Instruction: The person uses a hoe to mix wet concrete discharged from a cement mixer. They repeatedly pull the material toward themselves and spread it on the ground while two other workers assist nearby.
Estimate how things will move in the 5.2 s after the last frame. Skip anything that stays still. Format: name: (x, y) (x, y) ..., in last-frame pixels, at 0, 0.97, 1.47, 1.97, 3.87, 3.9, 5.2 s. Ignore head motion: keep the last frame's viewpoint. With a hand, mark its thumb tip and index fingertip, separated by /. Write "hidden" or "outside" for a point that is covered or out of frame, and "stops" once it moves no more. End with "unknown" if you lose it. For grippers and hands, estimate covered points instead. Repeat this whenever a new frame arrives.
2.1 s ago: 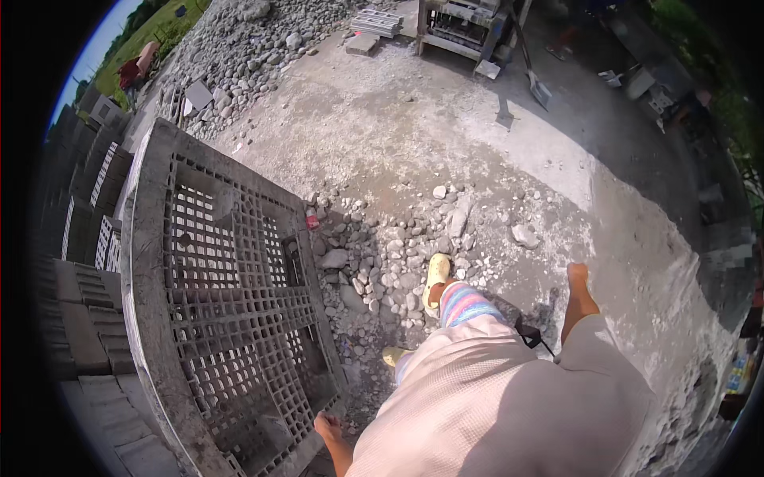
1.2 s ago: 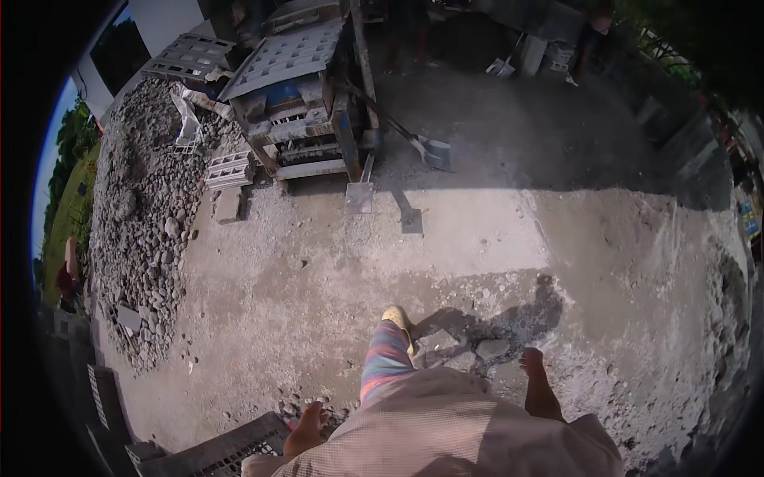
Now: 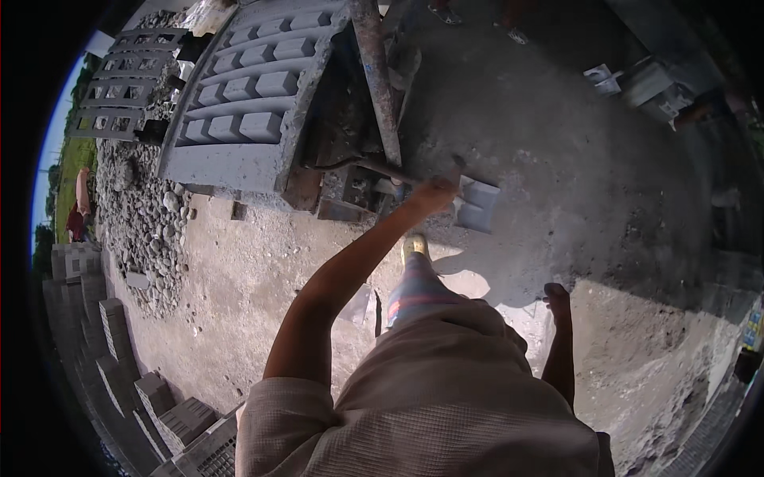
metal shovel with dark D-handle: (406, 176) (468, 171) (530, 140) (533, 95) (492, 117) stops
left hand: (454, 189)/(454, 196) (448, 137)/(442, 131) (566, 100)/(563, 101) (546, 28)/(542, 32) (510, 93)/(494, 88) (517, 94)/(502, 89) (615, 146)/(606, 142)
right hand: (546, 289)/(545, 286) (573, 315)/(570, 317) (615, 238)/(611, 240) (649, 220)/(645, 225) (654, 142)/(652, 146) (653, 140)/(651, 145) (678, 48)/(680, 46)

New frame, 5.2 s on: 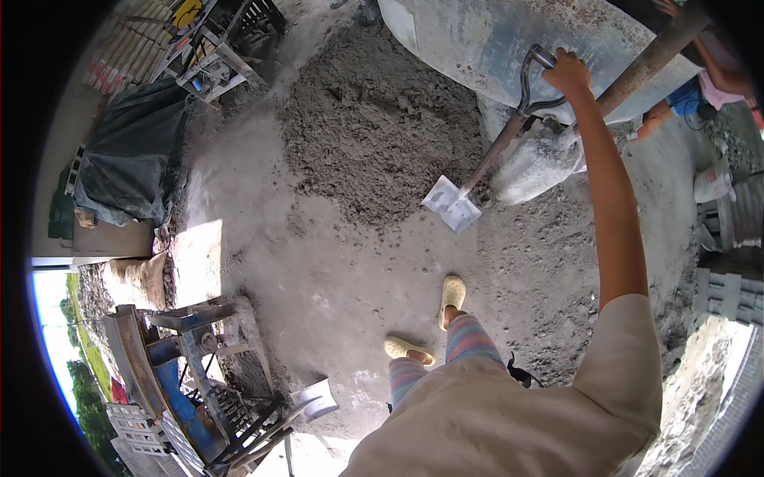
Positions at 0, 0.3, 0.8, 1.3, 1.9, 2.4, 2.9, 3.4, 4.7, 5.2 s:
metal shovel with dark D-handle: (495, 149) (463, 205) (446, 301) (493, 285) (499, 230) (466, 162) (478, 197) (490, 218) (466, 194) (500, 231)
left hand: (383, 432)/(377, 424) (333, 360)/(335, 357) (438, 303)/(450, 315) (501, 285)/(510, 296) (540, 276)/(536, 274) (464, 198)/(462, 206) (505, 225)/(496, 226) (525, 270)/(519, 267) (484, 208)/(470, 204) (530, 270)/(506, 261)
right hand: (552, 72)/(560, 53) (478, 208)/(485, 175) (443, 392)/(449, 380) (538, 407)/(550, 396) (573, 384)/(571, 387) (519, 249)/(517, 255) (527, 307)/(527, 310) (539, 343)/(540, 344) (523, 313)/(524, 317) (553, 374)/(551, 378)

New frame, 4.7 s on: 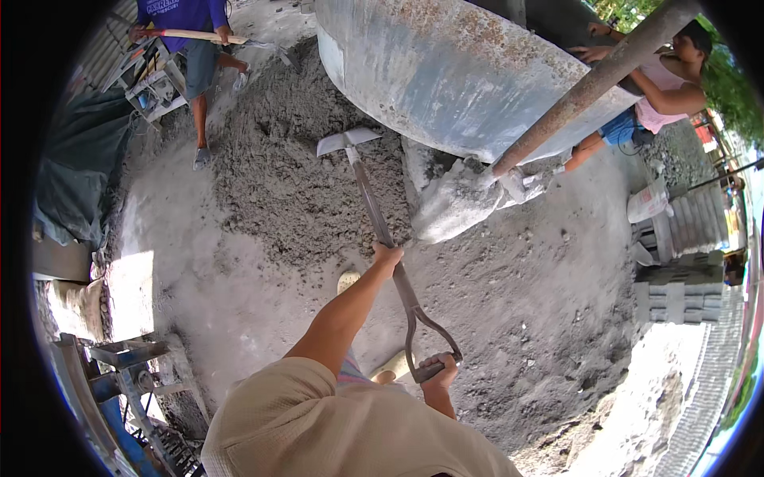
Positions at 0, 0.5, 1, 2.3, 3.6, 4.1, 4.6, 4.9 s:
metal shovel with dark D-handle: (382, 236) (418, 277) (405, 317) (376, 409) (375, 444) (382, 430) (352, 408) (341, 412)
left hand: (399, 252)/(385, 247) (447, 313)/(423, 304) (418, 306)/(413, 309) (283, 387)/(285, 387) (355, 430)/(357, 424) (365, 430)/(365, 422) (326, 402)/(330, 402) (289, 402)/(289, 407)
right hand: (441, 357)/(442, 361) (482, 411)/(480, 415) (504, 397)/(500, 398) (449, 419)/(474, 413) (372, 423)/(368, 425) (366, 397)/(368, 405) (324, 381)/(324, 381) (311, 355)/(312, 352)

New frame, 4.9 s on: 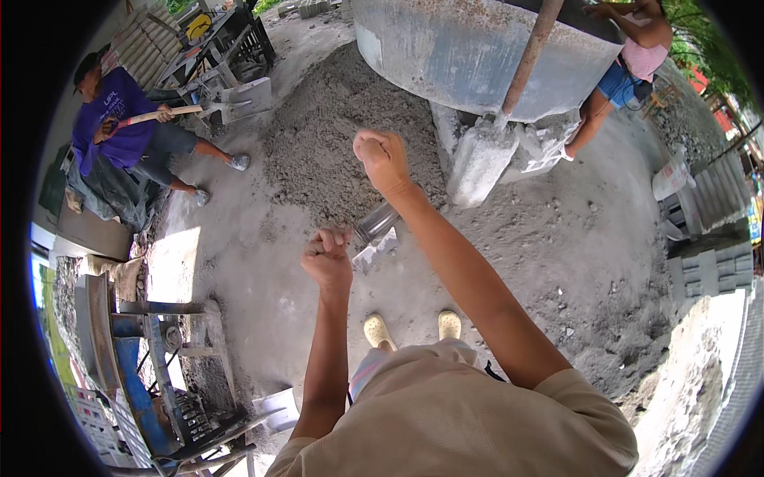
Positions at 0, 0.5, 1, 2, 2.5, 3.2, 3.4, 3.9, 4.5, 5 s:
metal shovel with dark D-handle: (376, 233) (364, 229) (367, 253) (421, 242) (417, 238) (411, 249) (411, 252) (409, 253) (377, 260) (383, 284)
left hand: (326, 244)/(326, 251) (317, 242)/(336, 250) (409, 205)/(403, 204) (432, 243)/(422, 227) (444, 239)/(434, 220) (440, 256)/(432, 240) (444, 257)/(437, 241) (450, 262)/(442, 243) (425, 267)/(401, 238) (392, 274)/(413, 281)
right hand: (363, 149)/(362, 156) (387, 124)/(374, 127) (431, 134)/(420, 132) (446, 158)/(439, 155) (453, 152)/(446, 149) (449, 170)/(441, 167) (454, 171)/(446, 169) (471, 171)/(467, 167) (427, 269)/(405, 241) (405, 338)/(397, 325)

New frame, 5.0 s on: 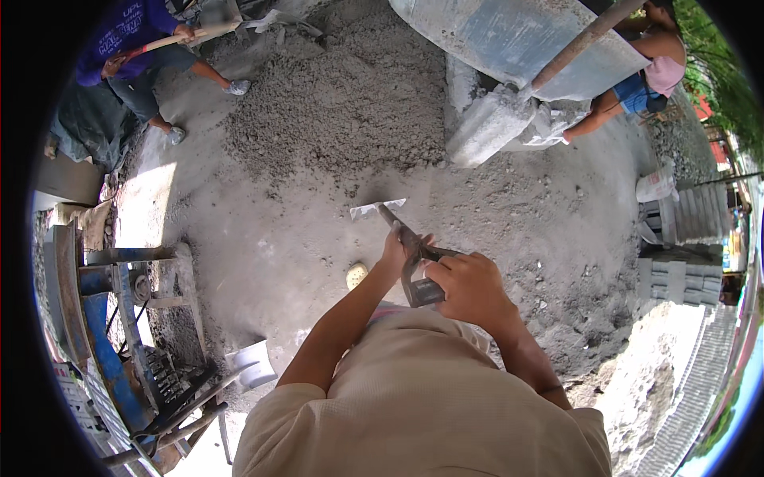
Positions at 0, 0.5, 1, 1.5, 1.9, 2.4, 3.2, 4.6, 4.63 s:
metal shovel with dark D-handle: (403, 234) (469, 228) (491, 217) (490, 103) (452, 126) (485, 138) (476, 175) (469, 142) (468, 140)
left hand: (402, 224)/(422, 234) (447, 202)/(454, 211) (495, 215)/(492, 220) (501, 134)/(495, 141) (464, 149)/(459, 156) (477, 144)/(480, 148) (478, 180)/(476, 187) (466, 154)/(468, 165) (466, 152)/(467, 161)
right hand: (443, 293)/(438, 279) (562, 308)/(573, 304) (578, 335)/(575, 336) (541, 160)/(540, 165) (492, 194)/(491, 196) (522, 190)/(524, 189) (554, 284)/(554, 287) (523, 217)/(525, 217) (523, 212)/(526, 212)

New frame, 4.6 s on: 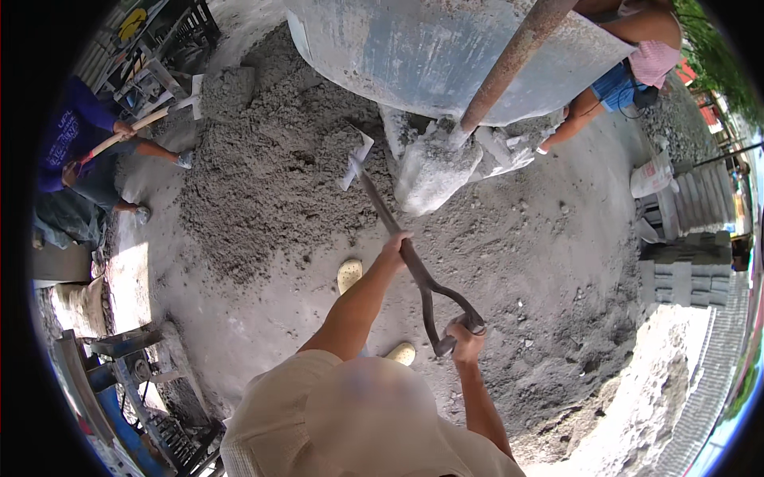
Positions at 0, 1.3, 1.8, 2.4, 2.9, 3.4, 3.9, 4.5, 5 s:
metal shovel with dark D-handle: (394, 228) (419, 311) (376, 169) (384, 228) (348, 282) (403, 308) (396, 166) (381, 201) (329, 266)
left hand: (405, 230)/(409, 239) (447, 343)/(443, 343) (348, 206)/(344, 201) (401, 235)/(398, 239) (352, 276)/(353, 281) (428, 317)/(425, 321) (386, 211)/(387, 207) (388, 209)/(394, 222) (339, 254)/(339, 260)
right hand: (453, 329)/(456, 330) (482, 432)/(479, 433) (434, 263)/(434, 267) (440, 341)/(442, 342) (423, 391)/(427, 384) (487, 414)/(486, 416) (451, 263)/(452, 269) (435, 307)/(438, 310) (363, 387)/(369, 376)

